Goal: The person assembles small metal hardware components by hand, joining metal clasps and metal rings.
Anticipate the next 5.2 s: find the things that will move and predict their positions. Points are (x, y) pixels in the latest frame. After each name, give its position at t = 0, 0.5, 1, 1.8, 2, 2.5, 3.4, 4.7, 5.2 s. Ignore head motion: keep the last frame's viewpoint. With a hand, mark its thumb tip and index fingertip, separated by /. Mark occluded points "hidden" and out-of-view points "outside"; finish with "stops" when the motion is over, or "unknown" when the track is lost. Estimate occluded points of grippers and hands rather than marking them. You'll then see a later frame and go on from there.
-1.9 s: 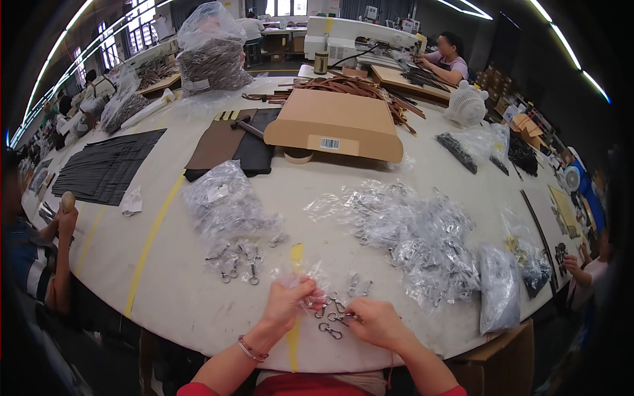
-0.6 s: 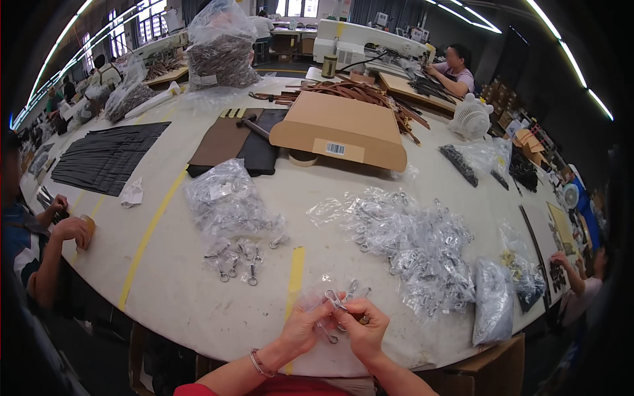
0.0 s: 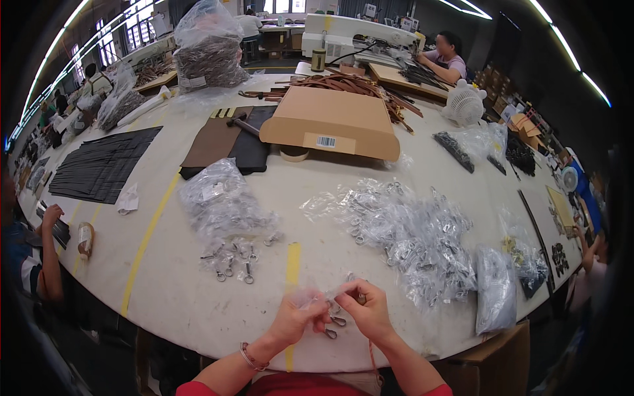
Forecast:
metal swivel clasp: (331, 302) (324, 298) (328, 301) (325, 296) (289, 277) (278, 260) stops
metal swivel clasp: (318, 309) (318, 309) (318, 309) (318, 309) (318, 309) (318, 309) (317, 309) (314, 302) (310, 291)
awl with orange cord: (362, 298) (367, 322) (372, 322) (379, 321) (363, 302) (363, 276) (372, 295) (343, 311) (349, 301)
bunch of small clear plastic sleeves: (305, 297) (301, 296) (306, 301) (303, 297) (277, 285) (283, 305) (255, 283) (275, 293) (285, 293)
left hand: (324, 305)/(325, 305) (318, 302)/(317, 301) (329, 304)/(332, 303) (318, 300)/(321, 299) (291, 289)/(290, 283) (290, 304)/(294, 306) (266, 281)/(268, 281) (293, 295)/(294, 297) (306, 296)/(312, 297)
right hand: (337, 296)/(336, 290) (355, 293)/(340, 287) (338, 309)/(324, 290) (327, 295)/(322, 278) (333, 295)/(331, 276) (344, 280)/(348, 281) (328, 301)/(322, 294) (326, 308)/(324, 299) (323, 306)/(320, 295)

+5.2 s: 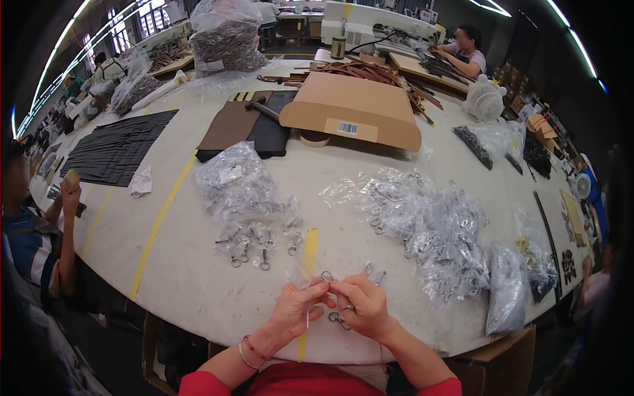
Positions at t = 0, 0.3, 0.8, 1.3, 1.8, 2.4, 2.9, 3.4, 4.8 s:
metal swivel clasp: (328, 279) (341, 282) (337, 278) (334, 281) (336, 278) (315, 266) (278, 250) stops
metal swivel clasp: (353, 297) (353, 297) (353, 297) (353, 297) (353, 297) (353, 297) (353, 297) (353, 297) (364, 290)
awl with orange cord: (366, 291) (370, 285) (365, 280) (380, 293) (394, 305) (381, 294) (338, 272) (366, 263) hidden
bunch of small clear plastic sleeves: (301, 280) (318, 279) (316, 280) (320, 282) (318, 276) (300, 269) (310, 278) (289, 265) (299, 265)
left hand: (323, 285)/(328, 286) (334, 280)/(338, 282) (337, 283)/(339, 283) (334, 287)/(338, 284) (332, 280)/(337, 280) (312, 276)/(314, 270) (321, 286)/(318, 282) (305, 271)/(303, 274) (311, 259)/(314, 266)
right hand: (340, 295)/(338, 284) (345, 286)/(346, 279) (351, 275)/(348, 283) (354, 283)/(336, 275) (351, 283)/(347, 263) (336, 275)/(330, 256) (325, 271)/(324, 269) (350, 275)/(353, 273) (369, 289)/(365, 272)

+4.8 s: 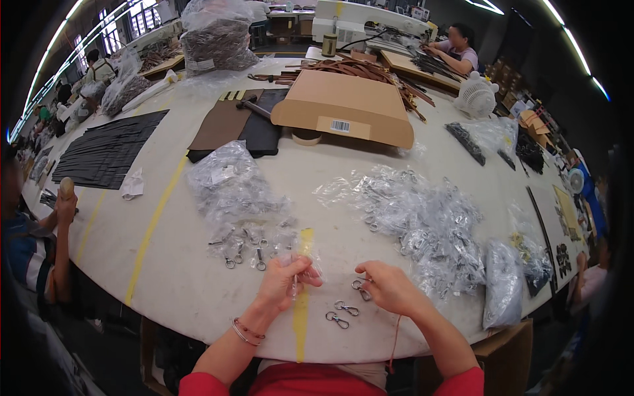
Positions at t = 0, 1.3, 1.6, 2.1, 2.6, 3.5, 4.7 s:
metal swivel clasp: (361, 288) (345, 285) (329, 280) (332, 268) (327, 281) stops
awl with orange cord: hidden (377, 294) (358, 297) (361, 284) (351, 303) (356, 274) (364, 279)
bunch of small clear plastic sleeves: (294, 265) (299, 268) (298, 269) (297, 261) (297, 265) (308, 272) (314, 281)
left hand: (306, 259)/(309, 266) (305, 257)/(308, 262) (305, 259)/(310, 262) (311, 262)/(314, 258) (311, 262)/(314, 258) (323, 275)/(329, 279) (323, 283)/(326, 290)
right hand: (365, 287)/(361, 270) (351, 290)/(354, 286) (340, 284)/(345, 283) (342, 278)/(347, 261) (339, 291)/(338, 278) (333, 276)/(335, 269) (353, 264)/(336, 259)

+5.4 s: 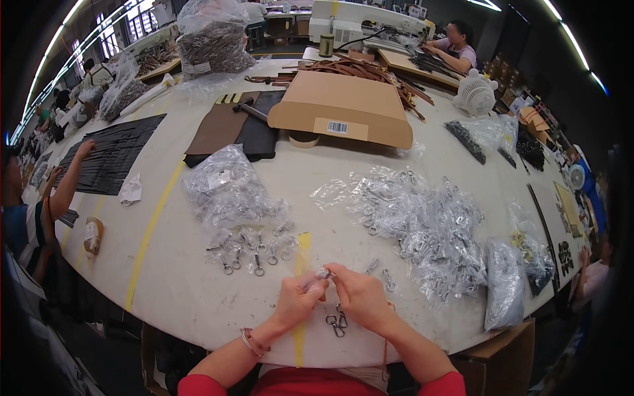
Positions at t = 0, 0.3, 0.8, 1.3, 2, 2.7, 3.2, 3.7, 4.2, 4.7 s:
metal swivel clasp: (325, 274) (327, 277) (294, 271) hidden hidden hidden hidden hidden hidden hidden
metal swivel clasp: (342, 317) (342, 317) (342, 317) (342, 317) (340, 307) (337, 294) (330, 273) (329, 280) (323, 270) (318, 276)
awl with orange cord: (355, 278) (352, 276) (347, 272) (360, 262) (338, 303) (361, 303) (361, 294) (361, 301) (353, 284) (361, 275)
bunch of small clear plastic sleeves: (309, 283) (309, 283) (293, 270) (290, 274) (296, 272) (294, 273) (296, 275) (294, 274) (302, 271) (301, 275)
left hand: (322, 281)/(326, 286) (324, 283)/(328, 288) (300, 268)/(299, 262) (312, 282)/(316, 272) (304, 264)/(305, 272) (299, 258)/(301, 269) (303, 261)/(309, 271) (297, 257)/(302, 266) (317, 272)/(325, 268) (315, 276)/(315, 278)
right hand: (337, 280)/(332, 263) (340, 286)/(330, 270) (334, 280)/(333, 256) (335, 273)/(345, 272) (344, 307)/(339, 298) (344, 294)/(343, 287) (342, 283)/(346, 278) (338, 290)/(344, 287) (331, 277)/(338, 276) (351, 259)/(339, 270)

